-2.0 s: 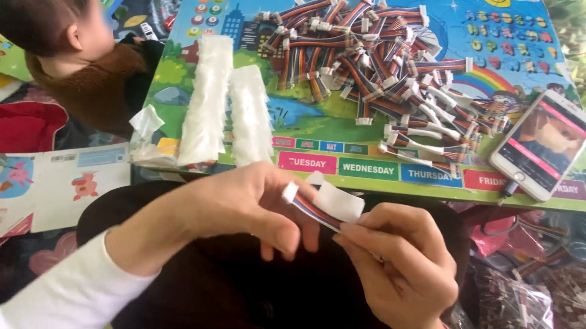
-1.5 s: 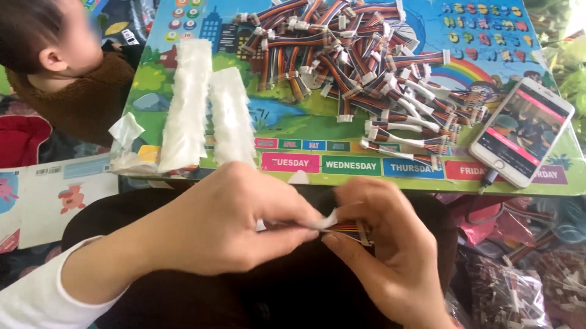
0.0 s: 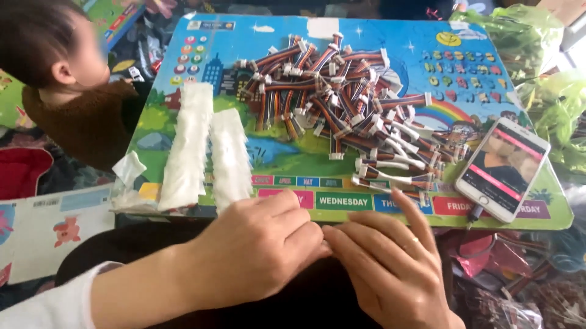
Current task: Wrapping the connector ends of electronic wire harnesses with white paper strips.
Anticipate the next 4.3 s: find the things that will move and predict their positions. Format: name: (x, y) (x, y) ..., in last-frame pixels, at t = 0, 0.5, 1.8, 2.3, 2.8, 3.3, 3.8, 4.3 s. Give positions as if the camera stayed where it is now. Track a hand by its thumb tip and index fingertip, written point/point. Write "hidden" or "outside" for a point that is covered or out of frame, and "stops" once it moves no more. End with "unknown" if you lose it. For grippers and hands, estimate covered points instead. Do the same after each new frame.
multicolored wire harness: (325, 239) (424, 171) hidden hidden hidden hidden hidden hidden
multicolored wire harness: hidden hidden (277, 258) (268, 243) (272, 239) (301, 259) (291, 241) (288, 232)
white paper piece: hidden hidden hidden hidden (237, 242) (269, 264) (294, 261) (286, 242)
left hand: (327, 245)/(304, 245) (328, 122)/(334, 117) (226, 293)/(227, 276) (239, 236)/(237, 229) (238, 249)/(235, 244) (264, 276)/(253, 231) (290, 266)/(285, 268) (289, 247)/(281, 244)
right hand: (334, 253)/(327, 234) (411, 155)/(413, 133) (283, 283)/(270, 280) (274, 245)/(261, 246) (278, 245)/(268, 245) (309, 270)/(297, 269) (300, 269)/(293, 250) (300, 268)/(298, 255)

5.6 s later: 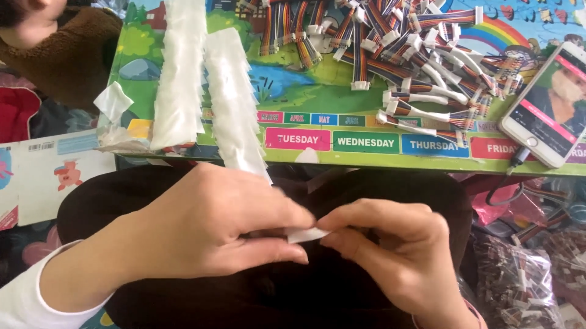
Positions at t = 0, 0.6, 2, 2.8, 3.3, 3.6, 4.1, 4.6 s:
multicolored wire harness: (311, 235) (313, 222) hidden hidden hidden hidden hidden hidden
multicolored wire harness: (360, 59) (360, 59) (325, 167) (288, 185) (275, 192) (279, 190) stops
white paper piece: (307, 235) (308, 221) hidden hidden hidden hidden hidden hidden
left hand: (292, 247)/(301, 231) (303, 222)/(293, 217) (337, 145)/(346, 111) (242, 174)/(236, 173) (246, 176)/(240, 175) (241, 175)/(237, 170) (240, 176)/(237, 174) (240, 182)/(238, 176)
right hand: (332, 242)/(324, 228) (317, 227)/(316, 214) (339, 189)/(311, 184) (288, 195)/(273, 194) (273, 201)/(263, 206) (278, 198)/(264, 200) (278, 201)/(266, 203) (279, 200)/(270, 204)

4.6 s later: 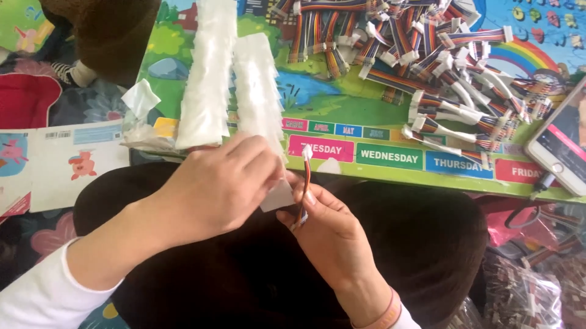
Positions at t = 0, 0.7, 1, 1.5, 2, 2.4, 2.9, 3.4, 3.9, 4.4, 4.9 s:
multicolored wire harness: (305, 188) (354, 204) (404, 235) (462, 204) (453, 200) (446, 228) (434, 247) (424, 236) (417, 234) (509, 154) hidden
white paper piece: (277, 196) (266, 253) (354, 246) (451, 229) (441, 216) (439, 209) (432, 241) (428, 236) (420, 235) hidden hidden
left hand: (270, 176)/(269, 170) (245, 245)/(255, 237) (340, 245)/(344, 173) (456, 238)/(435, 233) (457, 224)/(436, 219) (439, 199)/(414, 202) (420, 262)/(431, 267) (421, 263)/(433, 247) (402, 226)/(400, 225) (386, 138)/(389, 128) (340, 101)/(360, 85)
right hand: (307, 197)/(298, 201) (362, 219)/(347, 220) (416, 251)/(397, 248) (449, 246)/(456, 213) (467, 250)/(451, 215) (453, 255)/(466, 249) (441, 264)/(462, 272) (441, 248)/(435, 235) (420, 243)/(420, 231) (480, 182)/(468, 163) (402, 132)/(361, 116)

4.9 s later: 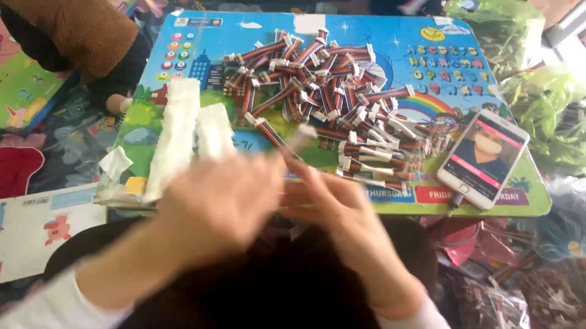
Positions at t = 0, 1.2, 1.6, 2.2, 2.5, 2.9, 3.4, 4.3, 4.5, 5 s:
multicolored wire harness: (288, 154) (270, 278) (276, 239) (275, 237) (274, 239) (275, 240) (304, 239) (348, 220) (347, 217) (345, 245)
white paper piece: hidden hidden hidden hidden hidden (228, 214) (258, 322) (343, 239) (338, 231) (342, 229)
left hand: (261, 157)/(270, 147) (263, 288)/(270, 282) (226, 199)/(227, 197) (223, 199)/(221, 199) (230, 198)/(229, 194) (225, 203)/(231, 189) (254, 299)/(248, 293) (354, 238)/(345, 241) (353, 237)/(344, 237) (327, 223)/(332, 225)
right hand: (313, 174)/(291, 164) (275, 289)/(268, 299) (277, 247)/(264, 247) (277, 246)/(267, 245) (276, 246)/(266, 246) (278, 249)/(268, 246) (305, 252)/(296, 252) (354, 250)/(350, 236) (358, 254)/(348, 236) (357, 264)/(364, 256)

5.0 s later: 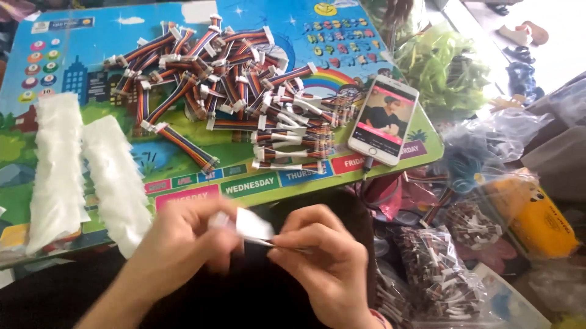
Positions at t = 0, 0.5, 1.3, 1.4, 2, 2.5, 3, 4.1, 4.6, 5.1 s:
multicolored wire harness: (261, 240) (248, 248) (249, 251) (253, 248) (248, 239) (292, 145) (260, 208) stops
multicolored wire harness: (182, 145) (182, 145) (182, 145) (182, 145) (182, 145) (183, 170) (180, 179) (137, 287) (179, 166) (182, 169)
white paper piece: (254, 225) (253, 242) (256, 249) (261, 247) hidden hidden (280, 189) (280, 189) hidden hidden
left hand: (229, 224)/(245, 223) (233, 266)/(252, 265) (230, 260)/(234, 250) (231, 261)/(240, 242) (240, 244)/(226, 239) (160, 157)/(165, 150) (129, 166)/(126, 147) (90, 323)/(93, 319) (47, 155)/(50, 164) (64, 150)/(67, 149)
right hand: (271, 258)/(274, 249) (266, 265)/(281, 262) (264, 258)/(256, 248) (265, 256)/(258, 247) (263, 240)/(249, 233) (266, 135)/(258, 117) (178, 177)/(182, 178) (138, 307)/(130, 327) (177, 182)/(172, 168) (180, 184)/(175, 169)

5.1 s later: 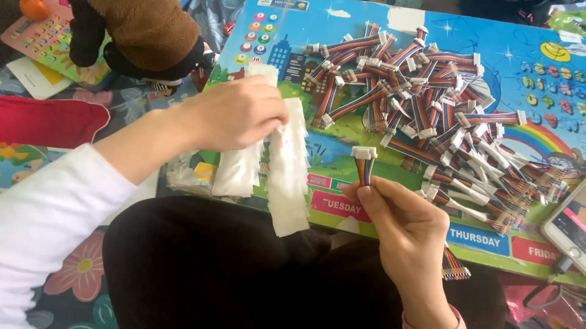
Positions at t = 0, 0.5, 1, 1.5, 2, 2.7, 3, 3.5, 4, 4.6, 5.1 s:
multicolored wire harness: (364, 178) (362, 180) (365, 180) (398, 171) (400, 223) (426, 246) (401, 252) (402, 241) (374, 239) (433, 246) (438, 246)
white paper piece: (289, 111) (292, 104) (289, 73) (316, 82) (343, 288) (349, 289) (348, 293) (365, 293) (356, 304) (369, 242) (371, 252)
left hand: (277, 123)/(278, 122) (291, 89)/(286, 95) (283, 54)/(278, 59) (304, 66)/(303, 73) (311, 326)/(319, 327) (323, 280)/(323, 275) (334, 301)/(331, 297) (357, 300)/(371, 295) (362, 292)/(372, 290) (360, 273)/(362, 260) (367, 241)/(366, 237)
right hand: (367, 196)/(363, 177) (366, 200)/(362, 184) (367, 199)/(364, 183) (392, 194)/(384, 181) (376, 252)/(388, 218) (399, 258)/(412, 233) (361, 266)/(354, 249) (385, 255)/(365, 251) (370, 263)/(355, 263) (398, 257)/(388, 240) (411, 254)/(402, 238)

